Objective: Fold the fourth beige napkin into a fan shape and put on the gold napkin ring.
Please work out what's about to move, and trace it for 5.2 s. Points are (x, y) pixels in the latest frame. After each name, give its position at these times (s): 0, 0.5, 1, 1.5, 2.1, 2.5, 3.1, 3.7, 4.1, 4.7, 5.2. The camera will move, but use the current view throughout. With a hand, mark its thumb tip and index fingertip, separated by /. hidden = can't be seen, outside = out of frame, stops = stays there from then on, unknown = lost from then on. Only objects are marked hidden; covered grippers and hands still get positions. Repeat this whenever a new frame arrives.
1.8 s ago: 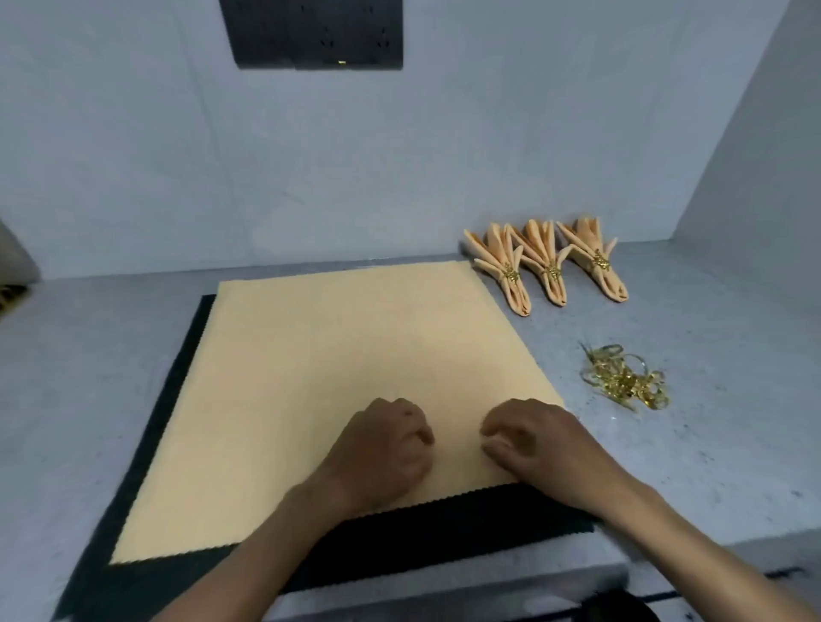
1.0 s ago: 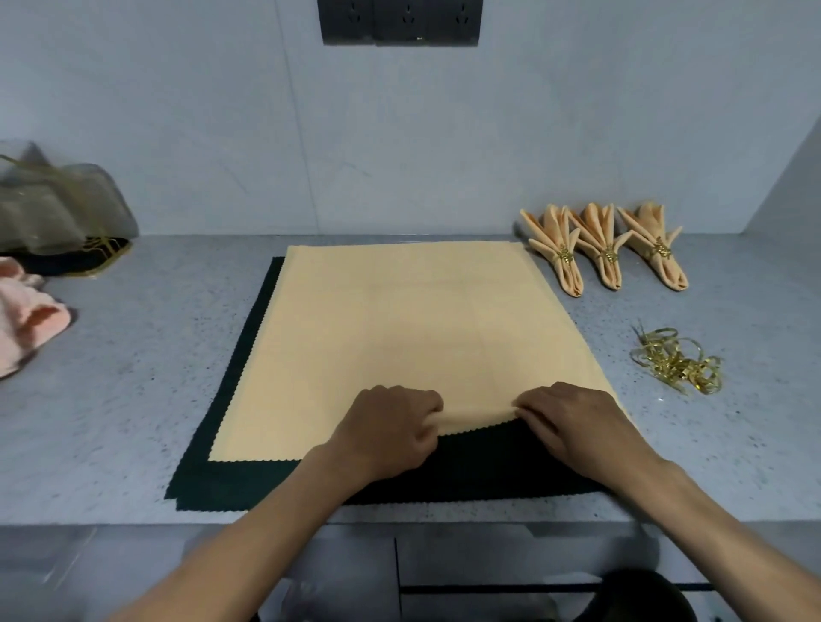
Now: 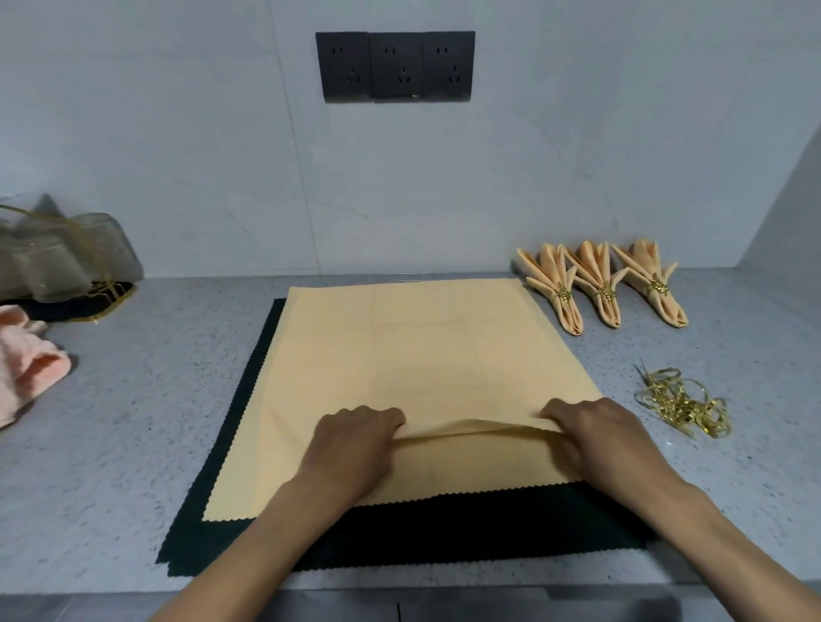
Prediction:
beige cloth napkin: (413, 359) (439, 411) (435, 399) (423, 454) (419, 430) (420, 428) (418, 428) (416, 429) (427, 426) stops
left hand: (371, 430)/(389, 422) (293, 410)/(305, 396) (344, 479)/(359, 478) (330, 473)/(337, 430) (271, 385)/(265, 392) (273, 370)/(268, 372) (275, 370)/(267, 365) (319, 483)/(298, 436) (281, 494)/(250, 449) (319, 376)/(335, 359) (288, 372)/(281, 369)
right hand: (565, 437)/(539, 416) (611, 398)/(593, 379) (562, 463)/(541, 450) (532, 481)/(509, 443) (551, 366)/(546, 364) (546, 348)/(547, 350) (547, 347)/(557, 345) (489, 463)/(501, 419) (521, 445)/(539, 410) (340, 463)/(338, 420) (340, 470)/(329, 436)

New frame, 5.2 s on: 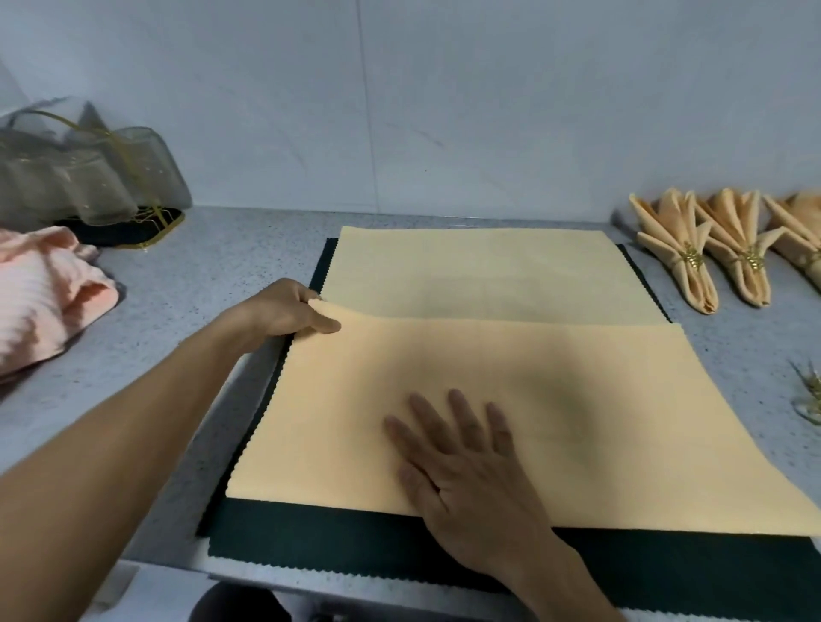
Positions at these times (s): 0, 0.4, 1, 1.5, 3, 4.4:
beige cloth napkin: (511, 413) (554, 429) (535, 449) (537, 447) (535, 429) (541, 428)
left hand: (343, 327)/(334, 322) (455, 437)/(466, 435) (240, 518)/(252, 489) (240, 511)/(243, 498) (421, 451)/(400, 387) (508, 509)/(480, 420)
right hand: (405, 459)/(390, 412) (456, 396)/(449, 384) (473, 451)/(461, 442) (477, 459)/(463, 466) (443, 350)/(466, 315) (630, 352)/(637, 325)

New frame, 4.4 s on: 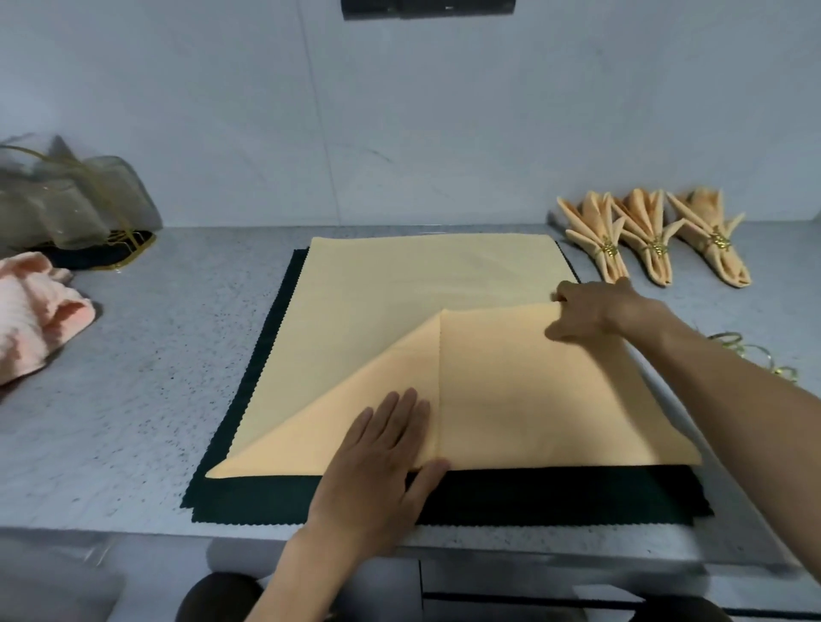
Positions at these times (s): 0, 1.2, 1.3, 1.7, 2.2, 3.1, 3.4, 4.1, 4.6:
beige cloth napkin: (481, 398) (439, 412) (439, 410) (444, 409) (445, 411) (445, 408) (448, 408) (440, 411) (441, 409)
left hand: (444, 457)/(424, 391) (438, 457)/(448, 401) (440, 459)/(452, 407) (446, 465)/(458, 417) (451, 467)/(469, 425) (453, 463)/(462, 435) (456, 467)/(468, 436) (344, 390)/(366, 393) (316, 414)/(334, 410)
right hand: (555, 330)/(562, 307) (479, 460)/(462, 458) (488, 446)/(468, 448) (504, 389)/(502, 354) (486, 377)/(495, 338) (603, 419)/(627, 428) (544, 388)/(542, 388) (442, 445)/(432, 444) (437, 453)/(429, 456)

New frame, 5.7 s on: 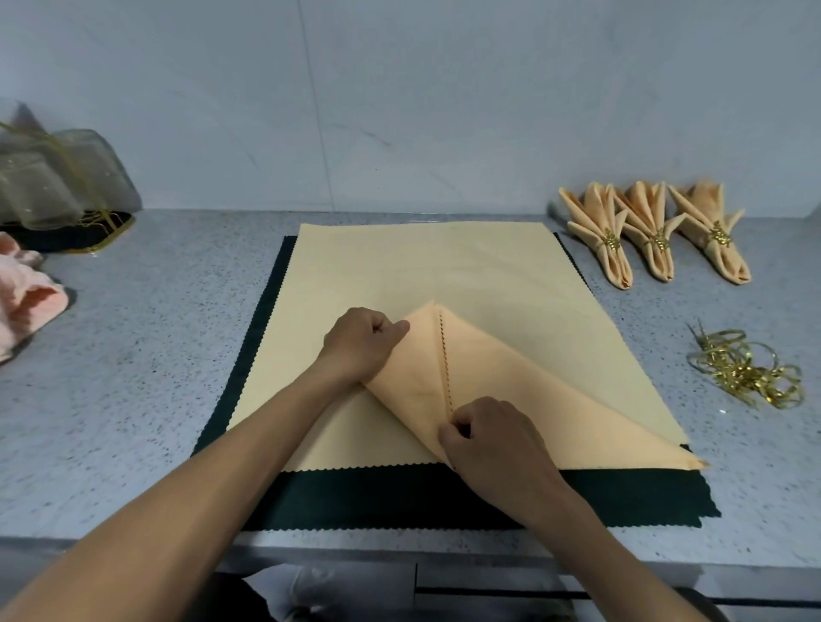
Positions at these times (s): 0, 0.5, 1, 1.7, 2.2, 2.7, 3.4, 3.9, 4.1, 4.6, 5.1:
beige cloth napkin: (468, 398) (469, 397) (471, 395) (471, 398) (473, 401) (465, 396) (477, 399) (468, 379) (455, 373) (442, 379) (449, 378)
left hand: (405, 321)/(385, 346) (403, 317)/(394, 342) (418, 306)/(416, 318) (423, 318)/(415, 310) (450, 329)/(447, 298) (458, 448)/(459, 445) (471, 455)/(459, 461) (472, 462)/(469, 463) (475, 464)/(473, 462) (472, 480)/(475, 468) (405, 364)/(408, 346)
right hand: (447, 422)/(469, 458) (443, 418)/(452, 425) (443, 418)/(429, 390) (442, 415)/(427, 382) (441, 417)/(429, 382) (470, 417)/(456, 403) (637, 447)/(641, 421) (557, 322)/(550, 330) (470, 300)/(474, 318) (458, 310)/(442, 310) (524, 333)/(510, 330)

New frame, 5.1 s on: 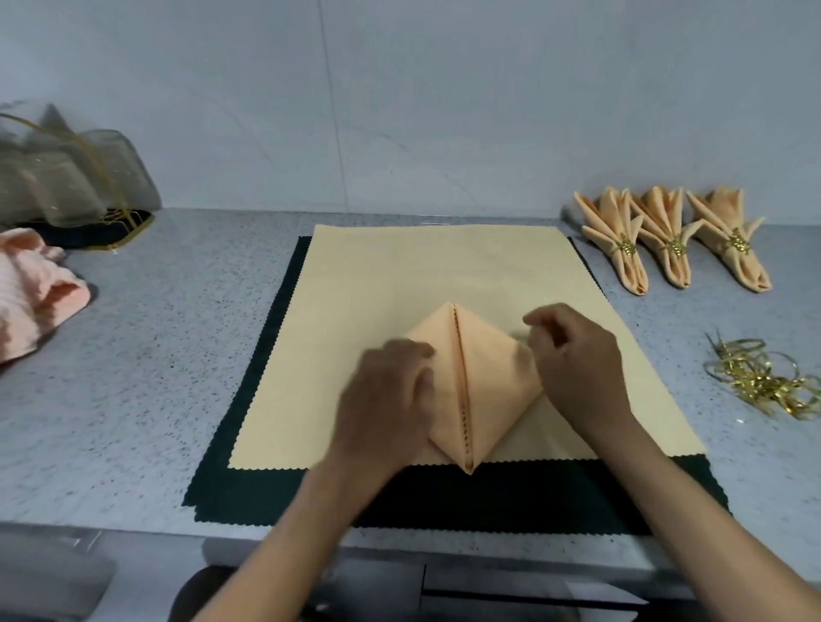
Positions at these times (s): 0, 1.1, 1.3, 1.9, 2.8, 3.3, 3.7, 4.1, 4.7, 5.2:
beige cloth napkin: (462, 381) (492, 400) (490, 407) (490, 401) (492, 385) (491, 385) (490, 383) (539, 419) (535, 423) (525, 416)
left hand: (419, 366)/(422, 347) (483, 367)/(471, 330) (477, 364)/(471, 332) (494, 399)/(481, 358) (449, 388)/(441, 409) (455, 384)/(447, 388) (467, 391)/(458, 406) (496, 403)/(496, 385) (531, 421)/(517, 387) (533, 436)/(510, 428)
right hand: (538, 337)/(524, 334) (508, 405)/(527, 409) (488, 349)/(501, 325) (530, 426)/(525, 366) (528, 413)/(544, 440) (524, 420)/(533, 427) (545, 432)/(553, 442) (463, 448)/(464, 445) (598, 468)/(562, 462) (550, 402)/(553, 392)

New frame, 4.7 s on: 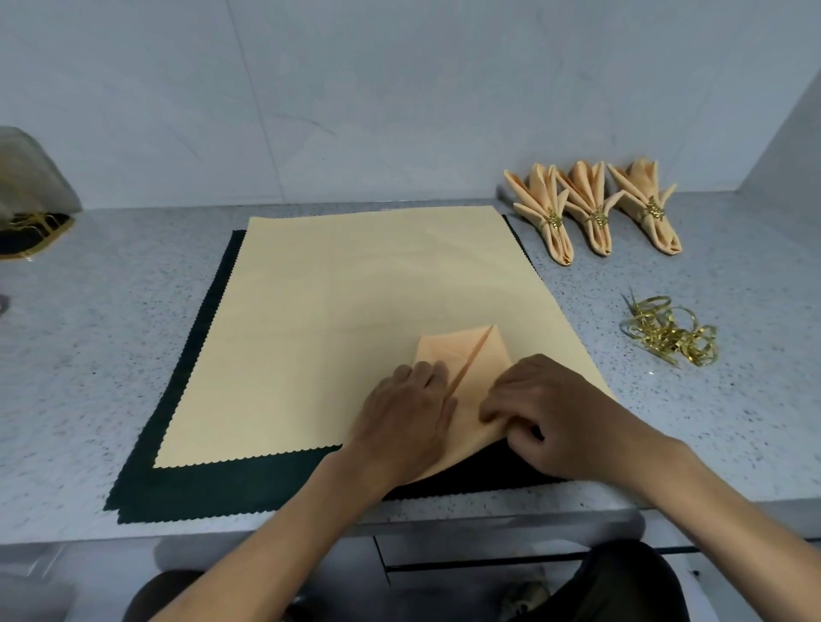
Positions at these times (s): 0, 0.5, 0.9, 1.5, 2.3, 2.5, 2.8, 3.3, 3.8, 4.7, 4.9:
beige cloth napkin: (459, 391) (451, 386) (449, 384) (423, 370) (409, 390) (405, 389) (404, 388) (396, 388) (398, 383) (420, 376) (417, 380)
left hand: (456, 389)/(445, 359) (456, 403)/(439, 399) (452, 404)/(456, 399) (416, 373)/(431, 364) (389, 389)/(397, 373) (387, 386)/(394, 373) (383, 388)/(391, 383) (377, 441)/(387, 379) (372, 417)/(393, 384) (398, 372)/(399, 373) (397, 377)/(400, 378)
right hand: (513, 426)/(484, 424) (475, 370)/(477, 361) (475, 369)/(484, 367) (434, 444)/(453, 423) (445, 395)/(452, 398) (440, 386)/(439, 390) (441, 387)/(437, 389) (410, 384)/(412, 383) (410, 384)/(416, 390) (497, 380)/(472, 366) (477, 354)/(470, 326)

